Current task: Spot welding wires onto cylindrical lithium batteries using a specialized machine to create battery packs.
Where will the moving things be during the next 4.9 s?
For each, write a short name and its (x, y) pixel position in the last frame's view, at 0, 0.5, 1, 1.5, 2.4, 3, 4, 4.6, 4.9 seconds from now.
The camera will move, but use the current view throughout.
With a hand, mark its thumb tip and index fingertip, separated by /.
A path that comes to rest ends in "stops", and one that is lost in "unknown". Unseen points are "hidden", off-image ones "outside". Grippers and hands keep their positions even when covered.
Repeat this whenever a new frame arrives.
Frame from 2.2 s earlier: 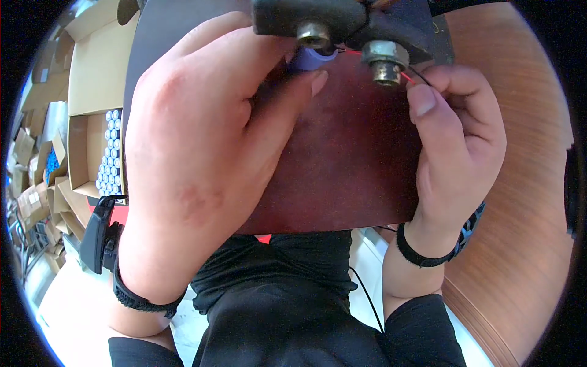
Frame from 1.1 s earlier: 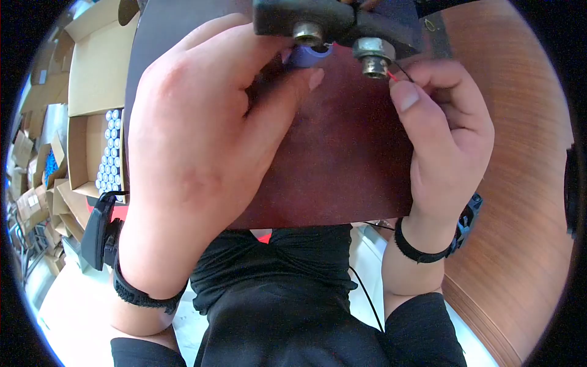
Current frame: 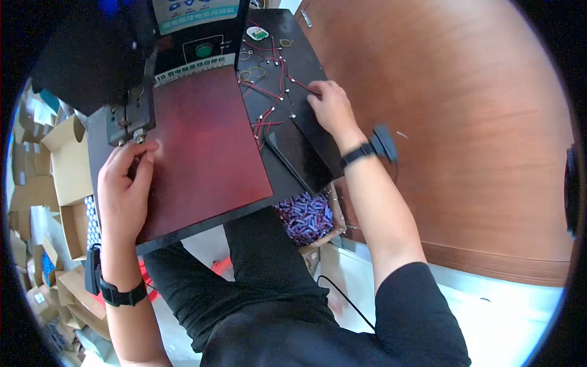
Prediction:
red and black wire lead: (305, 87) (330, 77) hidden outside (97, 357) (98, 186) (416, 341) hidden hidden
purple cylindrical battery: hidden hidden hidden hidden (113, 228) (156, 168) (152, 155) (137, 173) (161, 154)
left hand: (145, 156)/(148, 147) (140, 158)/(144, 146) (189, 330)/(169, 298) (171, 325)/(163, 323) (117, 236)/(106, 219) (158, 180)/(150, 161) (153, 163)/(148, 146) (148, 177)/(142, 162) (167, 161)/(162, 147)
right hand: (312, 97)/(312, 91) (341, 93)/(340, 95) (245, 306)/(243, 287) (220, 314)/(220, 308) (230, 231)/(235, 228) (216, 181)/(218, 175) (424, 246)/(421, 250) (370, 129)/(401, 95) (198, 216)/(177, 220)

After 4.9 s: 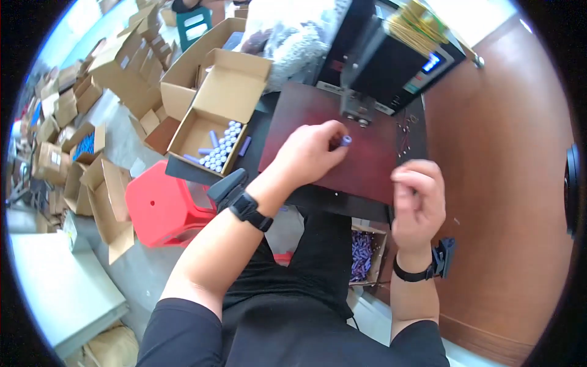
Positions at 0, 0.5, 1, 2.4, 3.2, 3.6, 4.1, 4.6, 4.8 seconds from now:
purple cylindrical battery: (343, 141) (351, 148) (341, 145) (325, 140) (357, 235) (329, 238) (334, 153) (332, 142) (334, 141)
red and black wire lead with white plug: hidden hidden hidden (451, 185) (415, 238) (402, 224) (398, 148) (396, 140) (397, 139)
left hand: (347, 148)/(344, 138) (350, 150)/(353, 138) (340, 153)/(340, 139) (326, 148)/(325, 137) (382, 257)/(370, 240) (354, 252)/(348, 238) (331, 161)/(336, 148) (327, 149)/(328, 136) (331, 148)/(333, 136)
right hand: (400, 181)/(399, 175) (291, 89)/(290, 81) (423, 165)/(425, 162) (442, 197)/(440, 191) (401, 258)/(388, 250) (391, 236)/(385, 229) (393, 151)/(387, 149) (388, 137)/(383, 137) (389, 140)/(383, 138)

